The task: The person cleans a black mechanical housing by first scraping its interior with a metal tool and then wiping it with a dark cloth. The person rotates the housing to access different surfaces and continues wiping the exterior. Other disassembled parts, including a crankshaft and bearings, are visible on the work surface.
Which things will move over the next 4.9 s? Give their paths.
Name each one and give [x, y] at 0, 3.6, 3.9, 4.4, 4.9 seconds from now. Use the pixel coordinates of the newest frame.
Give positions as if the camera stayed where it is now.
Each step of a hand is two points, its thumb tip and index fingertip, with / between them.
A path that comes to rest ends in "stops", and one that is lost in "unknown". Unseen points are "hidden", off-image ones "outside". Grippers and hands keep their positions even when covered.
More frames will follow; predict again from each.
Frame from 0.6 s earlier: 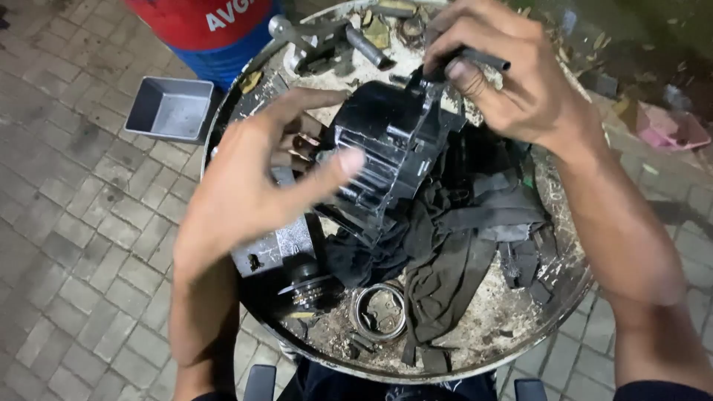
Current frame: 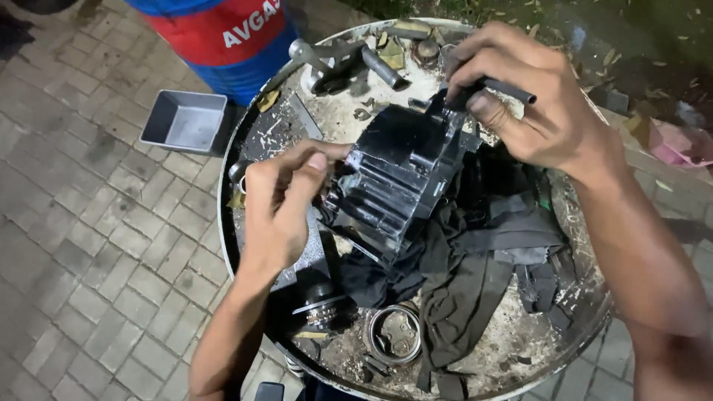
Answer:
black engine housing: [401, 173] [382, 138] [402, 191] [404, 215] [413, 219]
thin dark-handled metal brush tool: [498, 87] hidden [546, 235] [516, 238] [609, 243]
left hand: [319, 161]/[351, 160] [369, 196]/[316, 108] [388, 251]/[371, 199] [395, 287]/[404, 240] [440, 176]/[438, 129]

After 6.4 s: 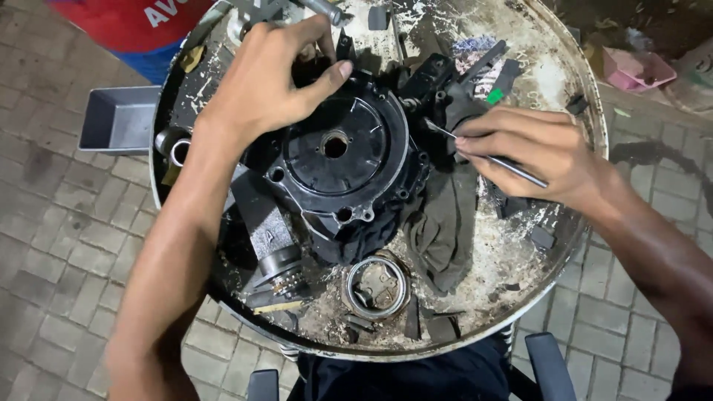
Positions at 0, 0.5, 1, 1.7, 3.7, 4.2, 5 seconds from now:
black engine housing: [345, 150] [344, 151] [342, 152] [347, 151] [332, 84] [408, 95] [373, 91]
thin dark-handled metal brush tool: [487, 154] [480, 163] [486, 153] hidden outside outside [431, 27]
left hand: [350, 65]/[328, 64] [348, 65]/[319, 67] [346, 70]/[326, 65] [355, 77]/[342, 70] [241, 92]/[152, 50] [146, 51]/[152, 54] [247, 29]/[215, 93]
right hand: [466, 156]/[463, 150] [460, 168]/[452, 156] [468, 156]/[461, 154] [537, 29]/[536, 25] outside [396, 3]/[407, 0] [435, 0]/[387, 8]

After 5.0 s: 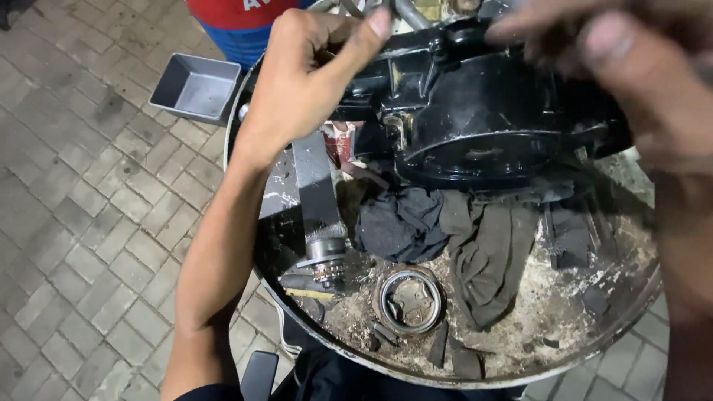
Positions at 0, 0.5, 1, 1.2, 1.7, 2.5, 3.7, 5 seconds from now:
black engine housing: [479, 109] [477, 108] [480, 101] [472, 102] [476, 86] [462, 100] [481, 91] [466, 92]
thin dark-handled metal brush tool: [563, 60] [534, 88] [538, 48] [505, 80] [455, 123] [466, 119] [615, 2] [573, 12]
left hand: [382, 25]/[328, 77] [389, 23]/[333, 72] [381, 12]/[331, 73] [381, 8]/[332, 72] [385, 14]/[325, 72] [385, 29]/[342, 91] [373, 18]/[333, 81] [383, 28]/[325, 79]
right hand: [573, 36]/[512, 35] [509, 92]/[507, 60] [492, 62]/[497, 43] [485, 87]/[475, 68] [432, 138]/[428, 131] [478, 119]/[443, 118] outside [629, 17]/outside

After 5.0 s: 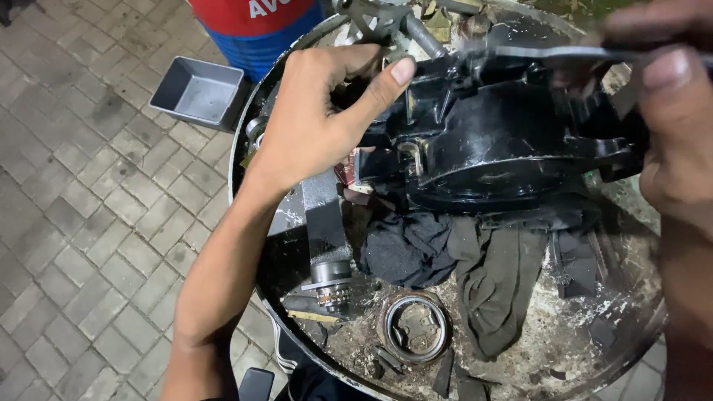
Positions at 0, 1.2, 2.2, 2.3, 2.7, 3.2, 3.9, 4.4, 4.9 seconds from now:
black engine housing: [490, 134] [505, 133] [495, 133] [494, 131] [495, 136] [488, 129] [496, 134] stops
thin dark-handled metal brush tool: [596, 55] [611, 101] [559, 125] [554, 127] [574, 112] [566, 118] [585, 106] [555, 124] [565, 125]
left hand: [409, 66]/[345, 111] [412, 66]/[348, 114] [411, 64]/[347, 119] [411, 64]/[347, 120] [413, 66]/[343, 120] [410, 67]/[344, 120] [414, 71]/[349, 123] stops
right hand: [655, 66]/[601, 42] [567, 114]/[561, 83] [547, 126]/[528, 113] [553, 123]/[529, 112] [549, 103]/[539, 89] [543, 119]/[524, 108] [552, 97]/[533, 93] [536, 111]/[518, 109] [597, 161]/[527, 117]

